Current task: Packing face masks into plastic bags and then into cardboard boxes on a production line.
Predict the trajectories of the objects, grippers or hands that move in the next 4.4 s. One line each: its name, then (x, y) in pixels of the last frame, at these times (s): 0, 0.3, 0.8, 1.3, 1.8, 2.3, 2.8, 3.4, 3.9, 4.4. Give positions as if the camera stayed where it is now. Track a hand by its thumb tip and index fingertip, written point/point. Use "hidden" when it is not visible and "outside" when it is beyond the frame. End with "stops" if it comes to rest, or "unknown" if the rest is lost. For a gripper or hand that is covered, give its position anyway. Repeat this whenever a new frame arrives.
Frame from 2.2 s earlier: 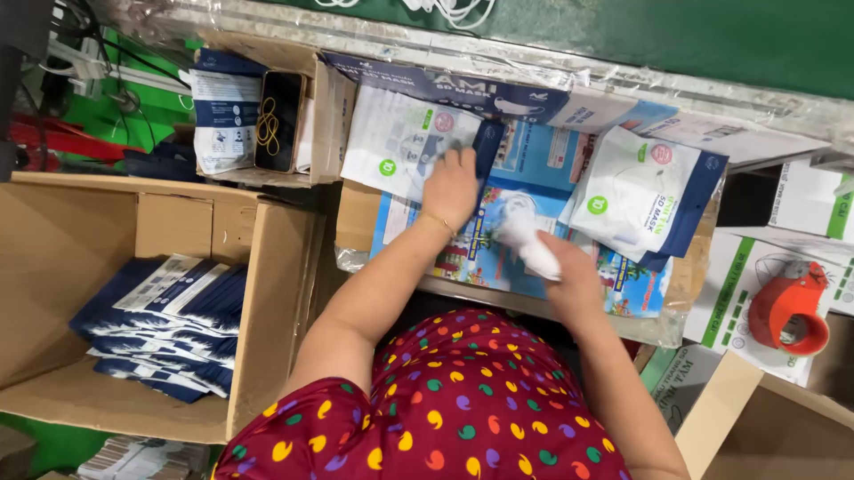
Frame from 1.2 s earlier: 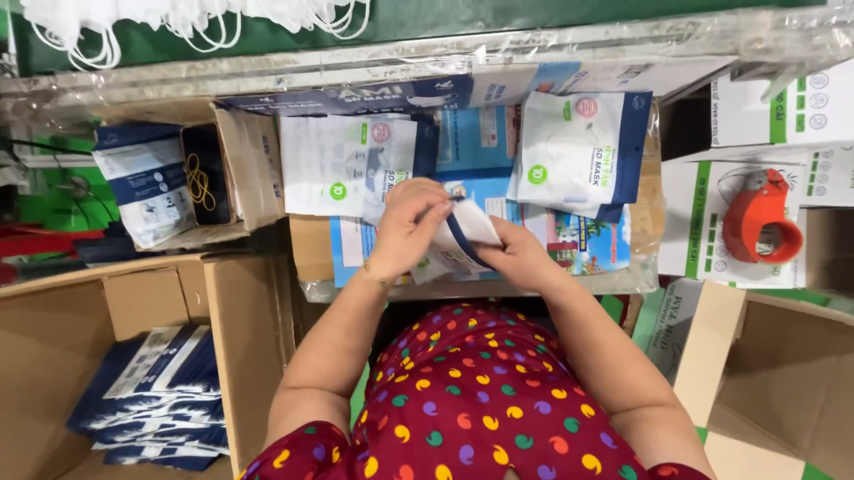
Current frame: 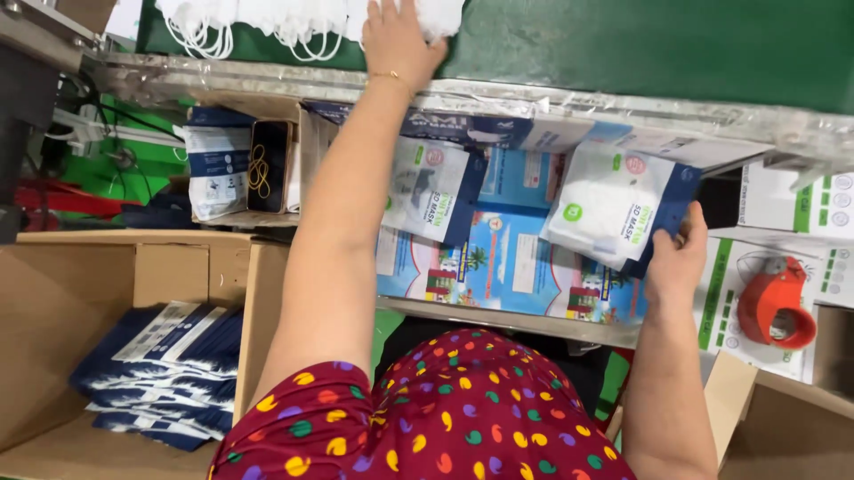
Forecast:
stack of white masks: (416, 16) (473, 73) (495, 255) (570, 303) (508, 263) (530, 248) hidden hidden hidden hidden
white and navy mask bag: (430, 189) (430, 189) (430, 189) (401, 178) (435, 183) (487, 240) (516, 265) (533, 273) (646, 193) hidden
pile of filled mask bags: (619, 211) (619, 211) (619, 211) (619, 211) (619, 211) (619, 211) (619, 211) (619, 211) (612, 205) (586, 255)
left hand: (440, 40)/outside (458, 87)/(455, 68) (477, 280)/(501, 227) (457, 214)/(454, 191) (470, 213)/(464, 209) (506, 239)/(503, 222) (507, 241)/(507, 245) (526, 260)/(517, 255) (594, 212)/(585, 154) (535, 251)/(548, 167)
right hand: (659, 231)/(684, 203) (620, 237)/(671, 204) (484, 281)/(511, 229) (529, 283)/(532, 276) (508, 280)/(510, 261) (514, 277)/(514, 265) (509, 294)/(518, 290) (533, 265)/(529, 256) (662, 218)/(665, 205) (596, 299)/(673, 241)

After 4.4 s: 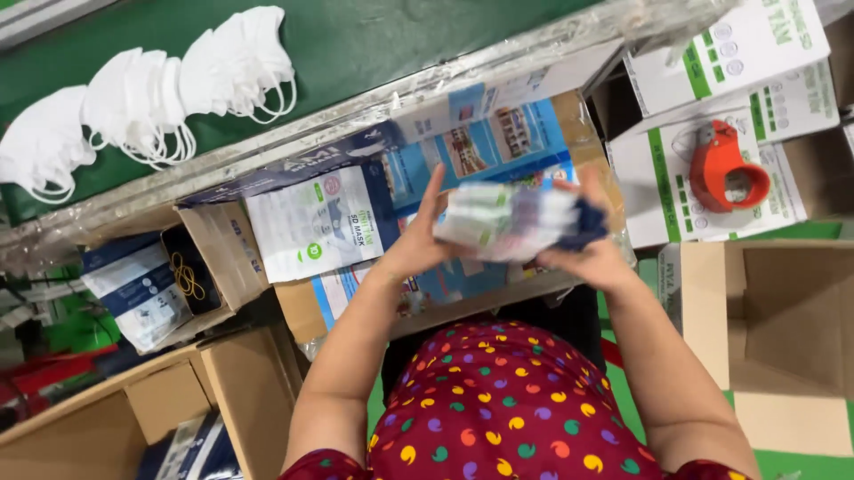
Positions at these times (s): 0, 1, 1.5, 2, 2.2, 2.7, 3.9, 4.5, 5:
pile of filled mask bags: (518, 221) (736, 309) (734, 326) (752, 348) (739, 367) (695, 347) (741, 327) stops
open brown cardboard box: (774, 333) (774, 333) (774, 333) (775, 345) (779, 338) (792, 348) (770, 359) (783, 340) (789, 325)
stack of white masks: (237, 64) (237, 64) (237, 64) (237, 64) (237, 64) (237, 64) (237, 64) (337, 23) (320, 9)
left hand: (465, 241)/(440, 159) (511, 254)/(514, 225) (584, 290)/(600, 261) (665, 300)/(672, 266) (666, 299)/(673, 266) (676, 315)/(688, 280) (531, 178)/(535, 136) (350, 54)/(321, 10) (313, 30)/outside
right hand: (541, 261)/(585, 175) (765, 326)/(744, 330) (769, 342)/(751, 338) (772, 352)/(751, 339) (749, 329)/(735, 330) (722, 325)/(719, 311) (687, 305)/(718, 282) (693, 276)/(727, 247) (698, 268)/(743, 245)

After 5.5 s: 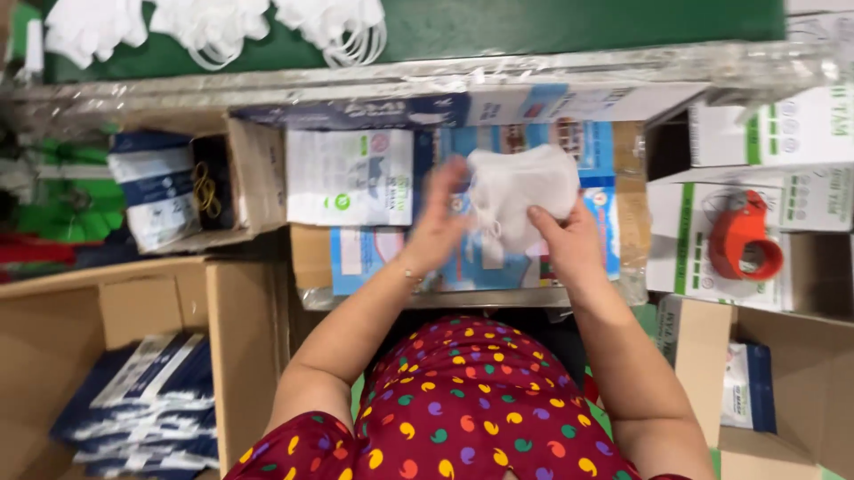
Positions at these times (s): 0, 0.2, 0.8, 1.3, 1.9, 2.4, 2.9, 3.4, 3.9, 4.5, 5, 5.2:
stack of white masks: (523, 193) (486, 224) (495, 237) (524, 207) (477, 249) (480, 223) (492, 227) hidden hidden hidden hidden hidden
white and navy mask bag: (358, 177) (358, 177) (358, 177) (383, 178) (373, 176) (414, 183) (450, 246) (469, 234) (474, 252) (476, 253) (573, 169) (574, 163)
stack of white masks: (331, 19) (331, 19) (331, 19) (331, 19) (331, 19) (331, 19) (331, 19) (331, 19) (331, 19) (331, 19) outside outside
left hand: (474, 221)/(458, 165) (467, 252)/(474, 181) (466, 242)/(491, 209) (429, 197)/(428, 189) (423, 181)/(415, 168) (467, 228)/(460, 217) (466, 200)/(460, 176) (464, 190)/(457, 195) (488, 227)/(477, 221) (481, 222)/(478, 216) (479, 29)/outside outside
right hand: (530, 212)/(538, 185) (487, 241)/(521, 187) (498, 236)/(487, 218) (537, 222)/(529, 195) (492, 254)/(486, 240) (481, 228)/(491, 208) (485, 249)/(483, 233) (490, 258)/(490, 247) (497, 237)/(494, 225) (504, 236)/(507, 231) (601, 196)/(615, 187) (592, 201)/(633, 171)

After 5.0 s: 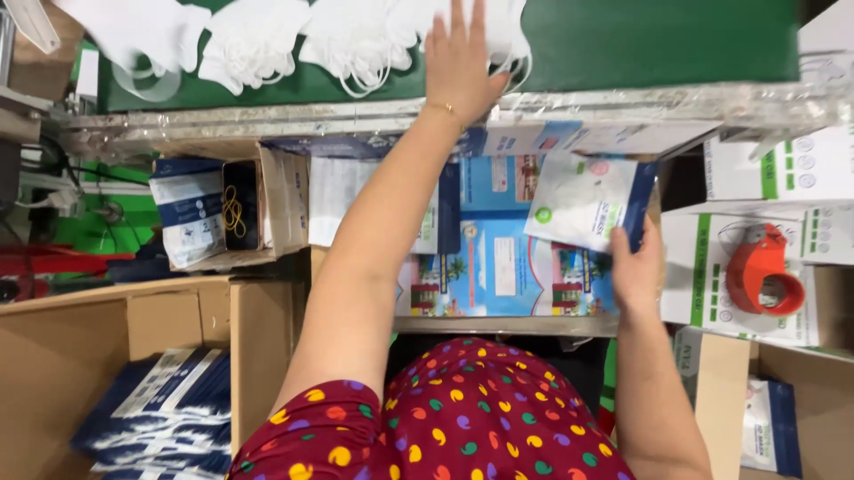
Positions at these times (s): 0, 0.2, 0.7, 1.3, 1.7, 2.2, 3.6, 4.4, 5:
white and navy mask bag: (590, 201) (595, 198) (566, 213) stops
stack of white masks: (478, 33) outside (500, 252) (515, 278) (517, 254) (506, 245) hidden hidden hidden
white and navy mask bag: (407, 207) (407, 207) (407, 207) (407, 207) (383, 211) (446, 222) (496, 284) (597, 208) (597, 208)
stack of white masks: (358, 37) (358, 37) (358, 37) (358, 37) (358, 37) (358, 37) (358, 37) (510, 215) (499, 269)
left hand: (500, 69)/outside (467, 27)/outside (462, 256)/(445, 188) (466, 250)/(481, 221) (439, 220)/(430, 201) (465, 248)/(459, 245) (494, 257)/(498, 246) (476, 254)/(488, 229) (491, 290)/(513, 243)
right hand: (618, 230)/(632, 220) (608, 235)/(650, 207) (509, 268)/(522, 234) (523, 286)/(519, 264) (518, 269)/(522, 243) (504, 252)/(508, 234) (533, 274)/(529, 266) (527, 263)/(555, 202) (493, 280)/(492, 264)

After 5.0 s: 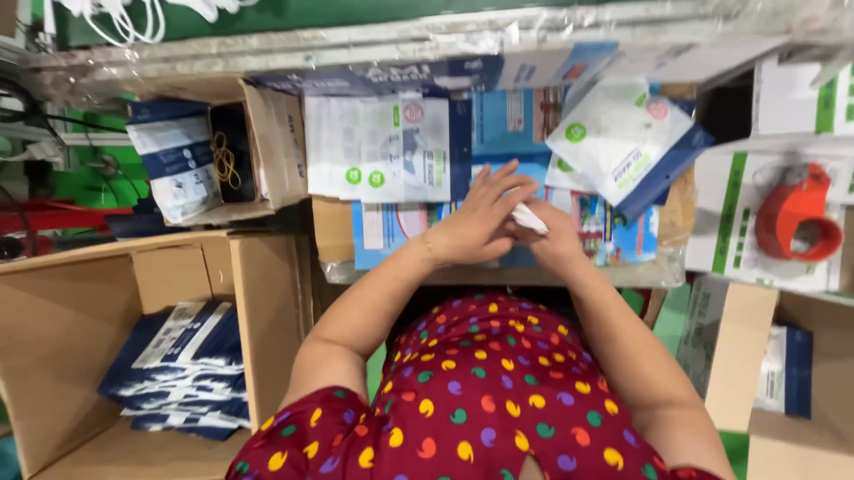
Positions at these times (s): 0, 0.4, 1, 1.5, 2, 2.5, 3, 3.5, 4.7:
stack of white masks: (526, 217) (568, 204) (517, 203) (531, 205) hidden hidden hidden hidden hidden
white and navy mask bag: (407, 149) (412, 154) (468, 158) (492, 229) (508, 228) (539, 231) (648, 152) (634, 136) (620, 135)
left hand: (508, 240)/(534, 188) (457, 176)/(453, 161) (498, 204)/(489, 196) (505, 188)/(503, 174) (511, 197)/(501, 186) (520, 190)/(526, 179) (590, 156)/(578, 114) (572, 150)/(547, 100) (540, 102)/(532, 58)
right hand: (509, 229)/(509, 212) (570, 207)/(574, 199) (526, 206)/(529, 195) (522, 233)/(520, 220) (528, 230)/(534, 224) (572, 218)/(571, 212) (646, 187)/(704, 158) (647, 159)/(713, 122) (570, 191)/(600, 147)

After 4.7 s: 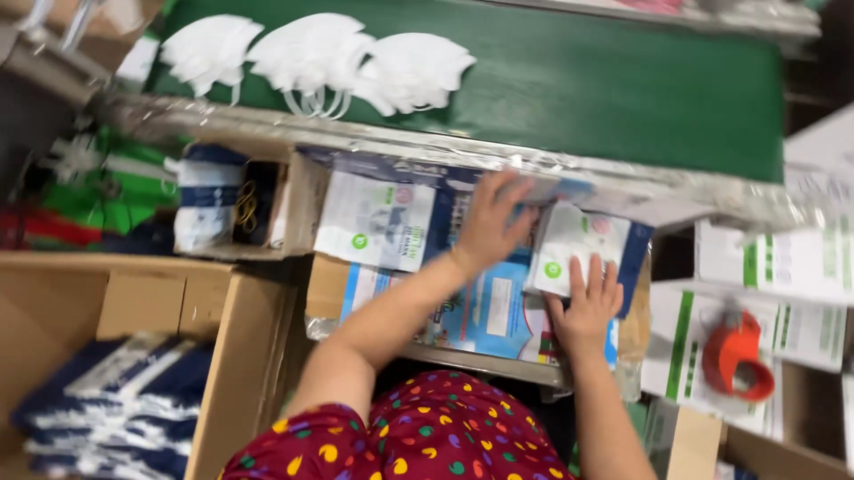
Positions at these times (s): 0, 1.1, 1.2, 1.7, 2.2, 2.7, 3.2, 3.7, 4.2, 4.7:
stack of white masks: (414, 72) (479, 287) (478, 291) (486, 304) (500, 298) (481, 295) (490, 297) hidden hidden hidden
white and navy mask bag: (384, 223) (384, 223) (384, 223) (384, 223) (406, 235) (446, 247) (457, 308) (471, 300) (474, 330) (595, 258)
white and navy mask bag: hidden hidden hidden hidden hidden hidden (469, 248) (469, 248) (469, 248) (476, 270)
left hand: (531, 215)/(529, 182) (451, 294)/(444, 234) (453, 319)/(475, 266) (470, 315)/(492, 281) (440, 257)/(440, 249) (463, 288)/(456, 277) (472, 273)/(471, 248) (464, 267)/(460, 266) (482, 303)/(485, 291) (441, 252)/(432, 243)
right hand: (546, 293)/(574, 261) (495, 305)/(512, 276) (477, 313)/(498, 278) (487, 314)/(484, 291) (510, 309)/(511, 288) (487, 309)/(489, 296) (482, 313)/(485, 306) (487, 329)/(488, 310) (507, 320)/(505, 317) (632, 262)/(642, 250)

